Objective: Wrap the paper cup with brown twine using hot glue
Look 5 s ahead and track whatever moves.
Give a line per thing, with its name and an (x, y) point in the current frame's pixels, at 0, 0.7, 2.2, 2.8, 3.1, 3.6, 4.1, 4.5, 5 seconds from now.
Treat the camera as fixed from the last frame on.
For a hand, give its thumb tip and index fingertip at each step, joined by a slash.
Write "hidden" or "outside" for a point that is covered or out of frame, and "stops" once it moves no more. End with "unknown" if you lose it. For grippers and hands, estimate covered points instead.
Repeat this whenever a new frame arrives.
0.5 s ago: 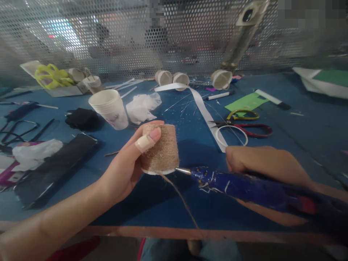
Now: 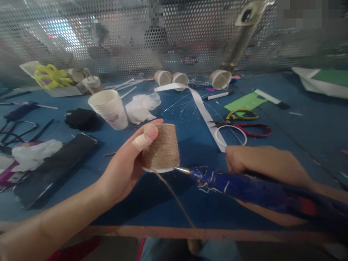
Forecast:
twine-wrapped paper cup: (161, 148) (162, 150) (153, 145) (168, 157) (169, 159) (172, 159) (176, 162) (179, 163) (181, 168)
blue hot glue gun: (261, 191) (259, 194) (197, 150) (200, 154) stops
brown twine strand: (175, 197) (175, 197) (175, 197) (195, 189) (200, 184) (202, 180) (204, 179) (208, 177) (205, 183)
left hand: (161, 125)/(164, 123) (160, 131)/(162, 122) (159, 127)/(152, 124) (174, 147)/(169, 129) (171, 143)/(171, 129) (173, 139)/(173, 127) (172, 140)/(176, 127) (177, 145)/(179, 127) (187, 158)/(180, 128)
right hand: (228, 179)/(248, 184) (227, 180)/(247, 186) (206, 159)/(196, 149) (202, 205)/(213, 207) (207, 182)/(208, 192) (208, 178)/(211, 186) (206, 176)/(207, 182) (207, 176)/(207, 184) (207, 179)/(209, 188)

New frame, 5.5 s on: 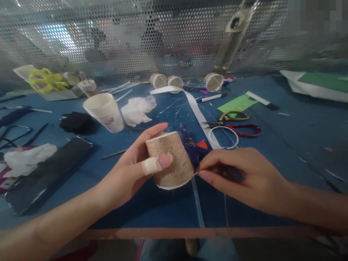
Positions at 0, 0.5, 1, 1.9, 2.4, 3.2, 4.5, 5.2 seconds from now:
twine-wrapped paper cup: (170, 161) (166, 155) (164, 154) (158, 150) (154, 144) stops
blue hot glue gun: (197, 152) (197, 152) (197, 152) (204, 129) (214, 141) (247, 181) (240, 183) (237, 183)
brown twine strand: (197, 173) (190, 181) (191, 185) (190, 196) stops
left hand: (172, 150)/(166, 126) (164, 142)/(167, 127) (161, 141)/(165, 128) (154, 135)/(165, 131) (147, 131)/(162, 129) (149, 129)/(159, 128) (154, 132)/(152, 125) (155, 136)/(152, 126)
right hand: (198, 171)/(201, 179) (199, 185)/(199, 191) (206, 182)/(200, 188) (213, 138)/(207, 126) unknown

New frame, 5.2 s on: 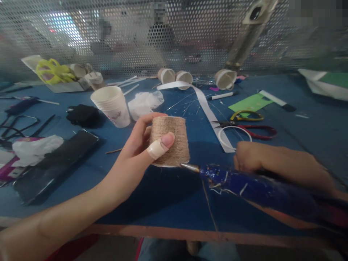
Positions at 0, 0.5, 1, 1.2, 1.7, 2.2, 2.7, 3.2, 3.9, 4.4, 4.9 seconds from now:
twine-wrapped paper cup: (170, 141) (171, 143) (168, 142) (166, 142) (167, 144) (168, 144) (166, 142) (171, 145) (163, 144) (170, 151) (176, 156)
blue hot glue gun: (266, 191) (264, 194) (267, 191) (266, 191) (266, 195) (266, 195) (267, 193) (266, 197) (207, 141) (210, 142) (210, 142)
brown twine strand: (208, 201) (208, 201) (208, 201) (208, 201) (208, 201) (208, 201) (208, 201) (208, 201) (208, 201) (187, 186) (204, 181)
left hand: (172, 132)/(166, 121) (173, 135)/(168, 121) (169, 130)/(165, 120) (164, 129)/(163, 121) (163, 132)/(168, 120) (170, 130)/(173, 120) (163, 129)/(170, 121) (172, 132)/(172, 120) (166, 124)/(164, 118) (181, 140)/(169, 121) (186, 145)/(174, 128)
right hand: (244, 175)/(256, 185) (237, 175)/(253, 184) (241, 173)/(258, 183) (241, 175)/(263, 187) (238, 173)/(262, 189) (240, 172)/(264, 189) (239, 176)/(261, 183) (240, 171)/(261, 189) (211, 146)/(207, 133) (211, 197)/(194, 207) (216, 178)/(219, 190)

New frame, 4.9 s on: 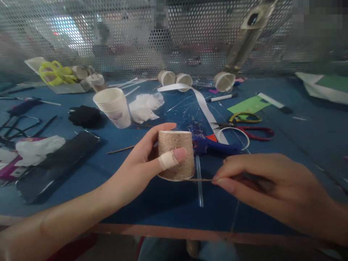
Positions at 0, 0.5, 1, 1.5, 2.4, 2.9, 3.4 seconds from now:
twine-wrapped paper cup: (176, 156) (181, 159) (186, 161) (188, 160) (178, 149) (172, 148) (170, 147)
blue hot glue gun: (206, 144) (206, 144) (206, 144) (206, 144) (206, 143) (208, 143) (234, 115)
brown twine strand: (203, 180) (206, 180) (211, 179) (211, 177) (212, 193) stops
left hand: (186, 145)/(175, 129) (189, 146)/(181, 131) (190, 148)/(184, 130) (195, 148)/(186, 132) (178, 132)/(174, 121) (172, 132)/(178, 128) (173, 126)/(180, 132)
right hand: (214, 176)/(217, 189) (212, 175)/(214, 184) (210, 174)/(218, 187) (210, 176)/(219, 188) (213, 157)/(210, 154) (223, 149)/(212, 137) (227, 130)/(226, 121)

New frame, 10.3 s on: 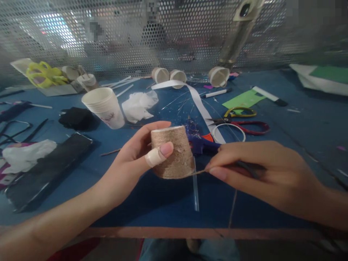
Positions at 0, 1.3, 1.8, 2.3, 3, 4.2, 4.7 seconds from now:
twine-wrapped paper cup: (172, 153) (181, 156) (182, 153) (183, 155) (162, 142) (153, 140) (156, 142)
blue hot glue gun: (201, 144) (201, 144) (201, 144) (201, 144) (203, 140) hidden (258, 158)
brown twine strand: (200, 172) (207, 170) (209, 168) (208, 169) (182, 187) stops
left hand: (172, 140)/(170, 128) (179, 143)/(180, 134) (176, 137)/(178, 129) (180, 138)/(181, 131) (157, 121)/(164, 118) (147, 114)/(162, 121) (148, 118)/(162, 126)
right hand: (207, 168)/(208, 178) (208, 167)/(215, 181) (209, 164)/(216, 176) (207, 166)/(212, 176) (208, 147)/(202, 141) unknown

